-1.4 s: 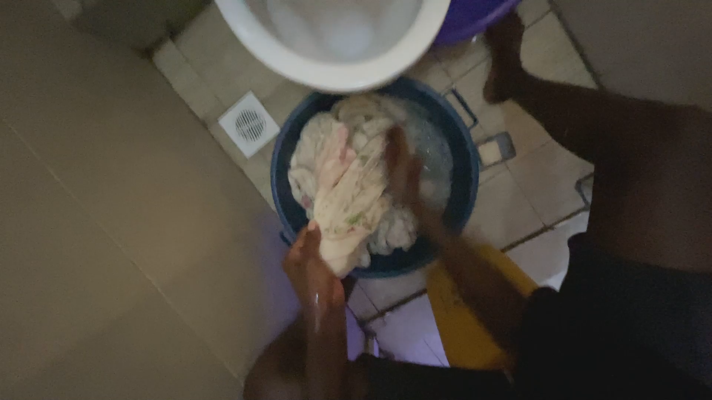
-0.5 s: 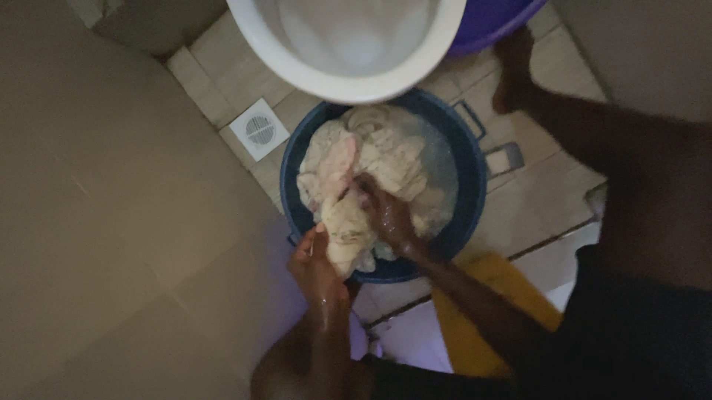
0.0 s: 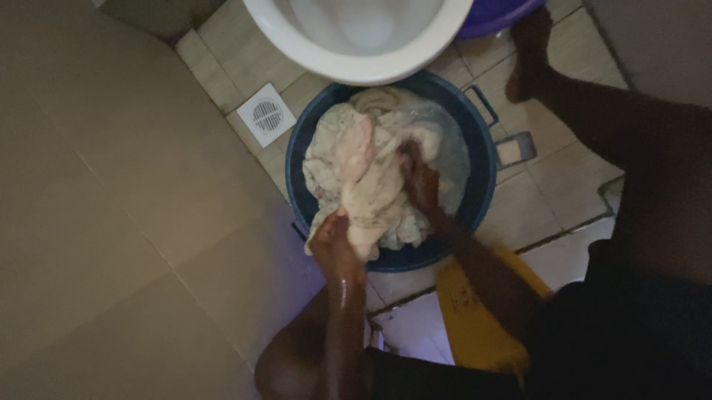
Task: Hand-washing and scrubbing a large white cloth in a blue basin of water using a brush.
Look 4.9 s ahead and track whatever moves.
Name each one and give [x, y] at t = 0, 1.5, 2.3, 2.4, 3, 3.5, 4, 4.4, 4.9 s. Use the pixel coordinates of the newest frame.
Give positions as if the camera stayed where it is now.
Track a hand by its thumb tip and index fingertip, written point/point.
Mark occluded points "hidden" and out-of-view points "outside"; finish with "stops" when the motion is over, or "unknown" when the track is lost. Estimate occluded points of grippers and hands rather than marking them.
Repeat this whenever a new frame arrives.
large white patterned cloth: [365, 174] [371, 172] [371, 176] [372, 179] [373, 172] [372, 173] [382, 175] [368, 176] [383, 172]
red and black scrubbing brush: [408, 153] [412, 127] [408, 141] [407, 143] [403, 153] [442, 176] [439, 172] [411, 181] [406, 152]
left hand: [340, 213]/[346, 207] [328, 216]/[329, 213] [335, 218]/[335, 216] [310, 223]/[312, 223] [323, 218]/[322, 216] [393, 158]/[386, 152] [334, 195]/[331, 189] [368, 182]/[362, 189] [355, 196]/[364, 208]
right hand: [404, 158]/[408, 143] [407, 118]/[407, 131] [422, 144]/[423, 143] [421, 154]/[422, 151] [400, 150]/[408, 146] [425, 174]/[430, 173] [435, 168]/[434, 181] [411, 179]/[419, 173] [402, 153]/[407, 151]

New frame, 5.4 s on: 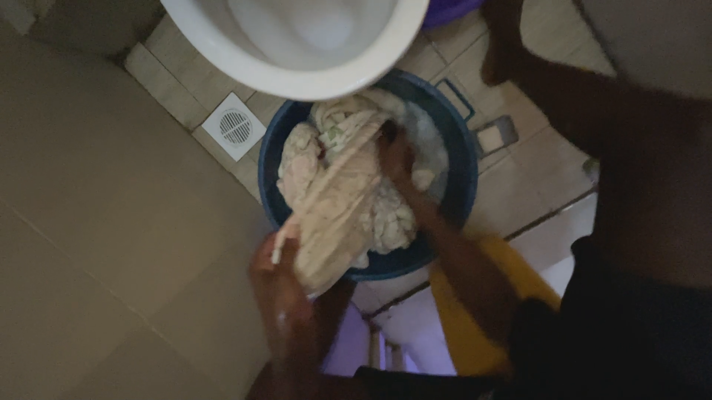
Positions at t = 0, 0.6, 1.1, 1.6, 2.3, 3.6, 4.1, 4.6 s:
large white patterned cloth: [343, 191] [336, 194] [333, 184] [322, 192] [319, 197] [336, 179] [378, 148] [361, 129]
red and black scrubbing brush: [387, 134] [380, 149] [412, 151] [376, 186] [372, 176] [410, 145] [428, 146] [414, 143]
left hand: [296, 236]/[297, 223] [296, 227]/[305, 224] [338, 209]/[315, 177] [378, 221]/[372, 216] [358, 233]/[361, 234] [406, 199]/[379, 164] [360, 162]/[358, 163] [328, 193]/[326, 190]
right hand: [383, 130]/[391, 129] [370, 154]/[377, 147] [413, 147]/[411, 144] [380, 180]/[389, 171] [387, 134]/[379, 133] [416, 158]/[410, 159] [429, 144]/[425, 160] [406, 142]/[411, 137]

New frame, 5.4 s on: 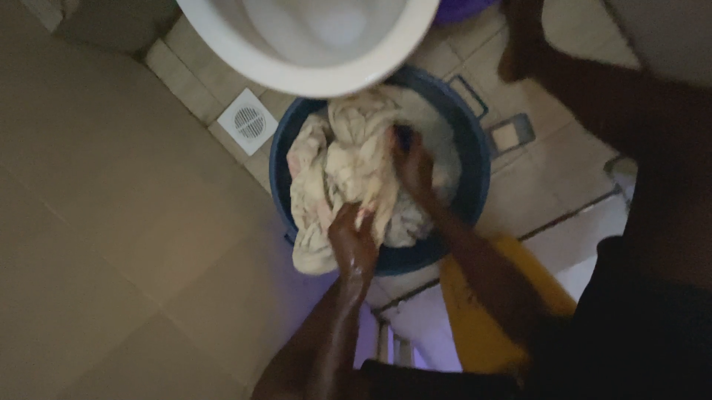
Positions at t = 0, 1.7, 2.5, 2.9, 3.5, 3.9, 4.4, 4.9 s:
large white patterned cloth: [350, 176] [349, 167] [336, 175] stops
red and black scrubbing brush: [402, 139] [370, 178] [426, 136] [362, 203] [347, 194] [341, 199] [355, 202] [373, 207]
cream soap bar: [505, 137] [505, 137] [505, 137] [505, 137] [518, 129] [527, 123] [437, 152] [397, 154]
left hand: [365, 209]/[366, 206] [327, 179]/[337, 184] [354, 165]/[356, 156] [309, 162]/[367, 153] [326, 161]/[345, 160] [321, 164]/[338, 163] [336, 170]/[354, 175] [358, 181]/[367, 176]
right hand: [394, 143]/[404, 138] [369, 173]/[381, 166] [431, 136]/[419, 131] [422, 161]/[417, 152] [485, 136]/[514, 116] [511, 121]/[530, 117] [430, 146]/[438, 137] [429, 143]/[417, 139]

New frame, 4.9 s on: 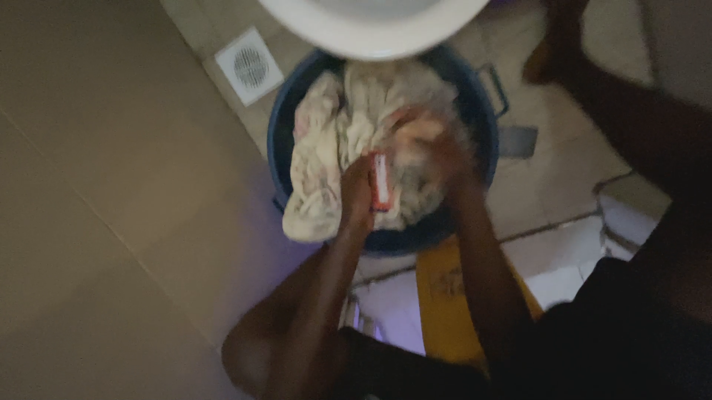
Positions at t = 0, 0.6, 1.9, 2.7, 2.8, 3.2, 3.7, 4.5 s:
large white patterned cloth: [350, 144] [350, 144] [350, 144] [350, 144] [350, 144] [352, 164] [354, 145] [352, 144]
red and black scrubbing brush: [380, 181] [386, 177] [407, 161] [422, 167] [434, 165] [417, 202] [417, 205] [416, 194]
cream soap bar: [418, 131] [408, 158] [467, 113] [508, 136] stops
left hand: [372, 151]/[380, 148] [382, 143]/[390, 148] [397, 127]/[407, 142] [422, 146]/[410, 128] [417, 181]/[389, 142] [346, 126]/[347, 116] [385, 205]/[374, 186] [376, 169]/[354, 164]
right hand: [453, 125]/[442, 120] [397, 154]/[403, 131] [453, 123]/[459, 109] [438, 132]/[415, 135] [448, 143]/[429, 143] [408, 197]/[413, 189] [406, 195]/[411, 191] [404, 202]/[413, 186]

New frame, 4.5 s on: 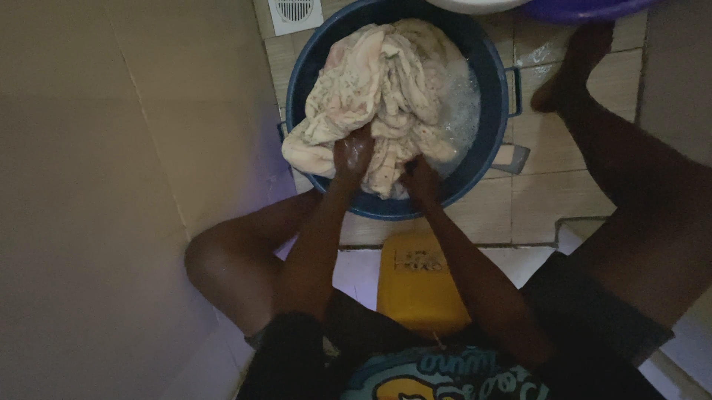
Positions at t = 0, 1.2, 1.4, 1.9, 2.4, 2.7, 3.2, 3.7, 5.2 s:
large white patterned cloth: [367, 109] [367, 99] [362, 103] [361, 95] [356, 97] [354, 101] [361, 107] [371, 105] [370, 93]
red and black scrubbing brush: [411, 172] [409, 199] [431, 183] [464, 97] [448, 107] [438, 113] [421, 123] [381, 127] hidden
left hand: [385, 134]/[367, 122] [380, 162]/[387, 167] [372, 157]/[371, 162] [379, 96]/[350, 93] [367, 107]/[349, 103] [366, 125]/[346, 139] [344, 125]/[339, 130] [312, 104]/[312, 112] [306, 103]/[278, 80]
right hand: [398, 175]/[410, 164] [389, 196]/[398, 189] [418, 177]/[425, 177] [455, 103]/[462, 97] [432, 108]/[443, 101] [430, 95]/[443, 85] [410, 117]/[421, 102] [379, 128]/[399, 110] [440, 132]/[446, 132]

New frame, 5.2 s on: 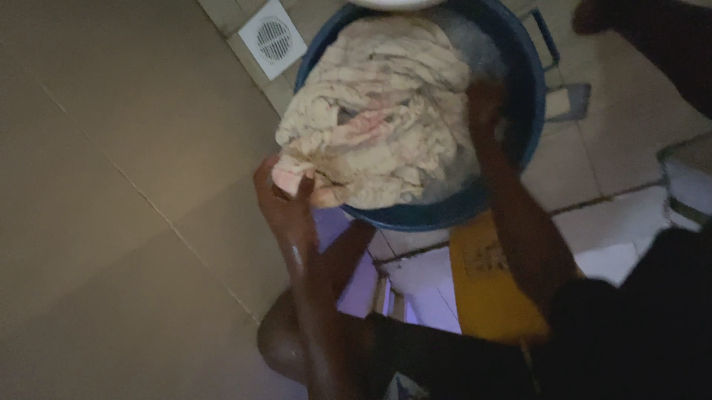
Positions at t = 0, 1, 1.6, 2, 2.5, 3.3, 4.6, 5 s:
large white patterned cloth: [373, 114] [377, 131] [374, 117] [383, 96] [368, 99] [364, 106] [380, 99] [383, 112]
red and black scrubbing brush: hidden [370, 176] [452, 131] [475, 91] [484, 98] [472, 88] hidden [436, 92]
left hand: [307, 167]/[275, 152] [260, 161]/[274, 150] [265, 157]/[272, 156] [398, 148]/[386, 138] [434, 104]/[422, 80] [397, 151]/[387, 135] [385, 121]/[367, 122] [369, 143]/[359, 153]
right hand: [472, 96]/[479, 92] [368, 179]/[380, 158] [444, 134]/[451, 125] [464, 103]/[470, 105] [467, 107]/[479, 111] [482, 86]/[473, 87] [457, 97]/[463, 96] [423, 110]/[438, 88]

